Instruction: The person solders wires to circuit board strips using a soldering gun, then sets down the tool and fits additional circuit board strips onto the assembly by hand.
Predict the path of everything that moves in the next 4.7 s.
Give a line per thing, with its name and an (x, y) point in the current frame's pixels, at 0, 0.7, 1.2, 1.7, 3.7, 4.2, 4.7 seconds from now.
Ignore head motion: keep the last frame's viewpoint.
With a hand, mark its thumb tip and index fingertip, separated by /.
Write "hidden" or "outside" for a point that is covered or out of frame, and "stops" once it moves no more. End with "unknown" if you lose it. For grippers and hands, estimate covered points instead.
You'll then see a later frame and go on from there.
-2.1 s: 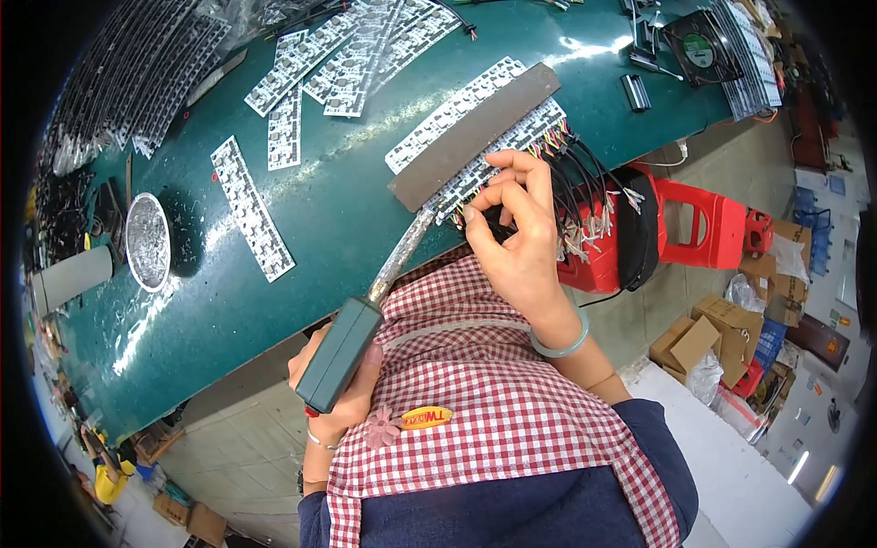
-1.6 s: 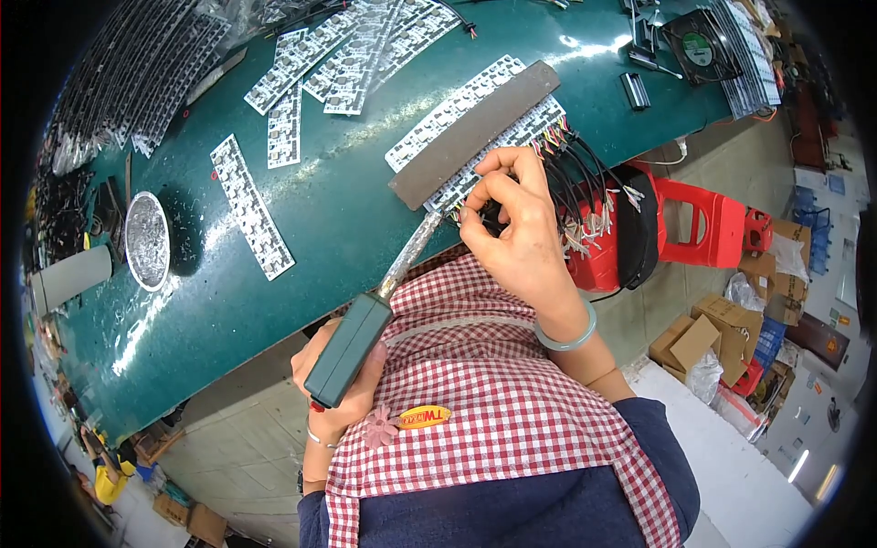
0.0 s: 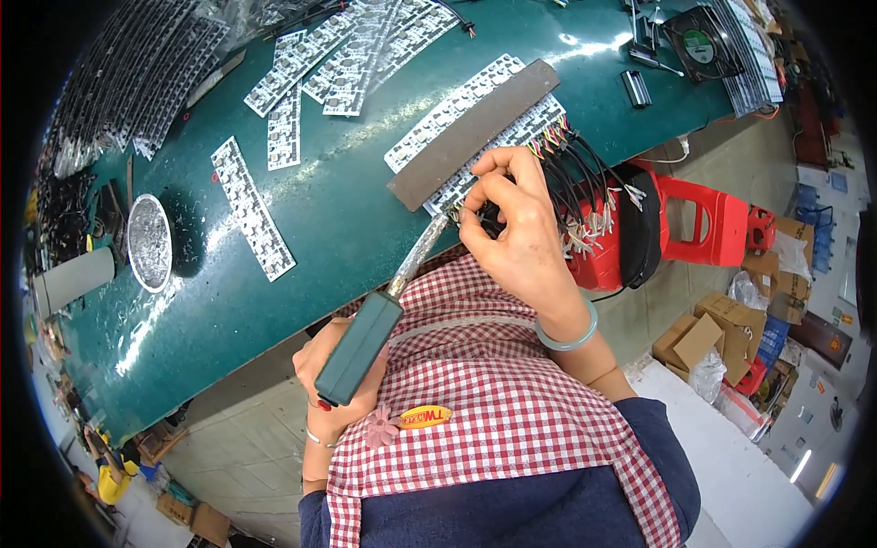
green soldering gun: (364, 340) (341, 349) (352, 346) (360, 344) (149, 301) hidden hidden
left hand: (380, 348)/(371, 332) (369, 354)/(353, 331) (375, 352)/(360, 333) (377, 350)/(369, 334) (133, 304)/(136, 303) (139, 306)/(133, 323) (222, 328)/(221, 330)

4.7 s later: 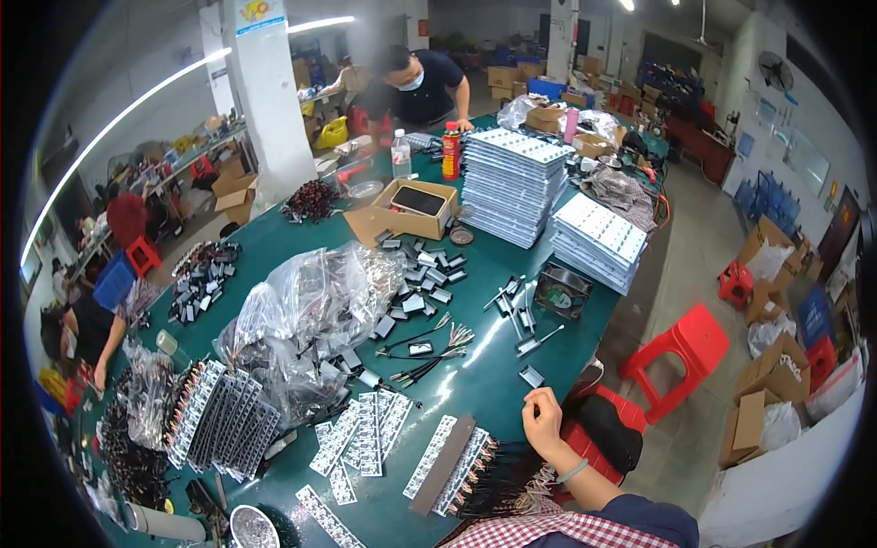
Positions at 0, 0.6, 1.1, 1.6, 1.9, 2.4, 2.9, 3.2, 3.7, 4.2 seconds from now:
left hand: outside outside outside outside outside outside (411, 492)/(408, 483) (409, 499)/(409, 494) (392, 500)/(396, 502) (387, 499)/(389, 498)
right hand: (530, 400)/(532, 404) (538, 396)/(535, 400) (542, 398)/(540, 401) (540, 400)/(535, 399) (540, 398)/(536, 399) (540, 398)/(537, 396) (424, 485)/(421, 478) (417, 492)/(416, 486) (401, 497)/(405, 495) (393, 497)/(396, 495)

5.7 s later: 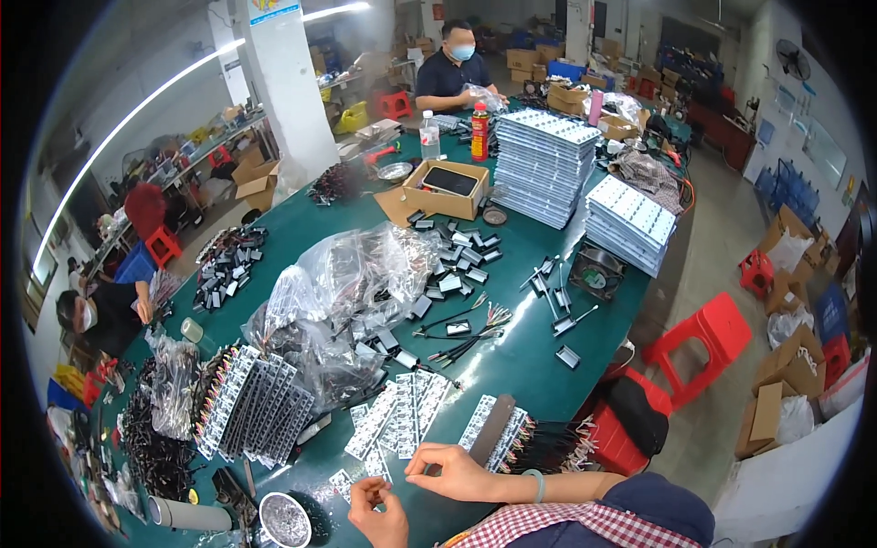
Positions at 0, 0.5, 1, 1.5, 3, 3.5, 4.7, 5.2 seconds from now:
circuit board panel with wires: (506, 438) (506, 438) (506, 438) (506, 438) (488, 475) (484, 482) stops
left hand: (382, 484)/(381, 484) (402, 486)/(401, 482) (404, 495)/(406, 495) (400, 498)/(399, 501) (486, 442)/(476, 441) (467, 442)/(476, 453) (479, 468)/(483, 464) (476, 482)/(480, 479)
right hand: (412, 477)/(419, 475) (411, 481)/(412, 476) (416, 488)/(421, 487) (450, 477)/(452, 475) (508, 455)/(501, 444) (499, 466)/(488, 459) (504, 476)/(493, 471) (500, 482)/(502, 477)

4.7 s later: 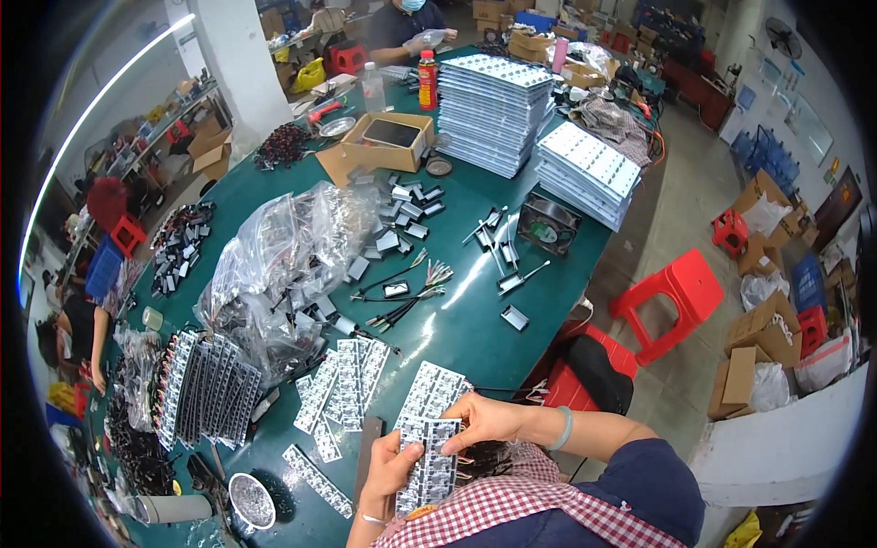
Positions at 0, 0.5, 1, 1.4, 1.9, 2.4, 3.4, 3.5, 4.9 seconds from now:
circuit board panel with wires: (429, 463) (431, 461) (430, 457) (435, 450) (445, 455) (430, 465) (462, 430) (450, 429) (171, 388)
left hand: (421, 443)/(427, 436) (421, 456)/(427, 451) (429, 460)/(416, 465) (430, 455)/(418, 458) (442, 446)/(422, 457) (434, 456)/(445, 446) (422, 417)/(418, 407) (435, 424)/(432, 418) (303, 389)/(305, 390)
right hand: (445, 452)/(436, 446) (445, 456)/(448, 450) (445, 458)/(448, 451) (449, 456)/(443, 447) (462, 448)/(457, 440) (468, 458)/(455, 446) (490, 416)/(481, 391) (480, 414)/(468, 385) (462, 396)/(467, 371)

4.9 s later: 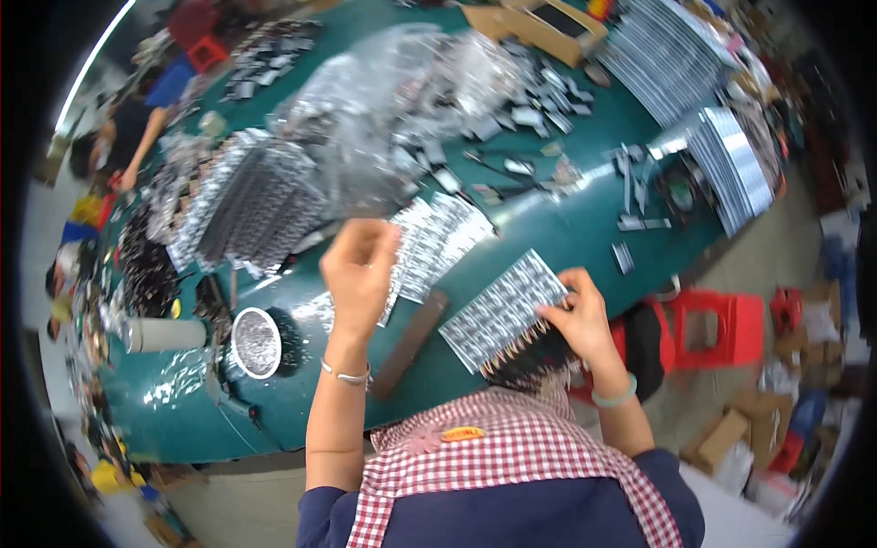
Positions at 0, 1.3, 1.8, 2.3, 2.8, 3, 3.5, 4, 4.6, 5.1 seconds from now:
circuit board panel with wires: (504, 311) (501, 343) (503, 346) (497, 339) (503, 339) (503, 343) (507, 339) (517, 338) (527, 332) (578, 314)
left hand: (389, 233)/(388, 234) (508, 316)/(505, 310) (496, 314)/(505, 307) (479, 328)/(476, 324) (479, 335)/(486, 327) (490, 339)/(493, 332) (498, 337)/(491, 333) (506, 341)/(509, 334) (538, 338)/(520, 339) (425, 233)/(398, 240)
right hand: (542, 309)/(558, 287) (513, 334)/(513, 336) (512, 342)/(513, 346) (514, 330)/(508, 325) (517, 341)/(513, 338) (520, 337)/(513, 336) (520, 333)/(513, 331) (529, 337)/(521, 335) (543, 328)/(537, 323) (605, 288)/(604, 282)

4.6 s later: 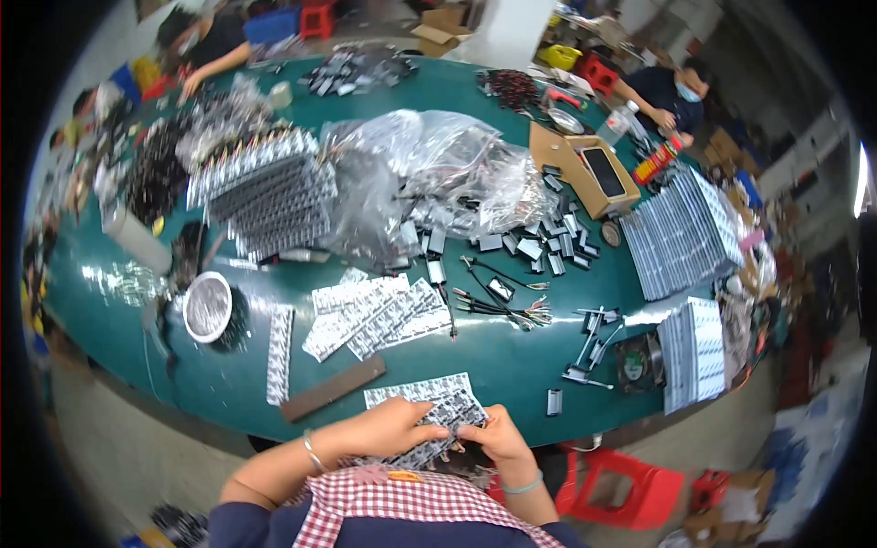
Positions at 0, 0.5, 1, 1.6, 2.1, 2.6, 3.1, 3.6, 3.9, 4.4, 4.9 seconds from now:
circuit board panel with wires: (438, 427) (489, 430) (369, 192) (248, 172) (241, 161) stops
circuit board panel with wires: (418, 392) (418, 392) (418, 392) (418, 392) (418, 392) (418, 419) (396, 447) (362, 406) (372, 397) (391, 410) (394, 421)
left hand: (446, 437)/(430, 431) (391, 306)/(367, 300) (350, 224)/(359, 235) (250, 163)/(265, 173) (393, 352)/(388, 352) (450, 408)/(433, 401) (435, 410)/(449, 418) (405, 395)/(386, 392) (396, 376)/(395, 376) (421, 392)/(426, 397) (412, 419)/(399, 414)
right hand: (455, 430)/(451, 424) (523, 419)/(525, 414) (405, 168)/(432, 98) (476, 364)/(483, 343) (454, 421)/(485, 405) (439, 432)/(440, 414) (428, 458)/(428, 443) (399, 419)/(403, 412) (405, 430)/(405, 426) (424, 429)/(421, 423) (423, 434)/(421, 427)

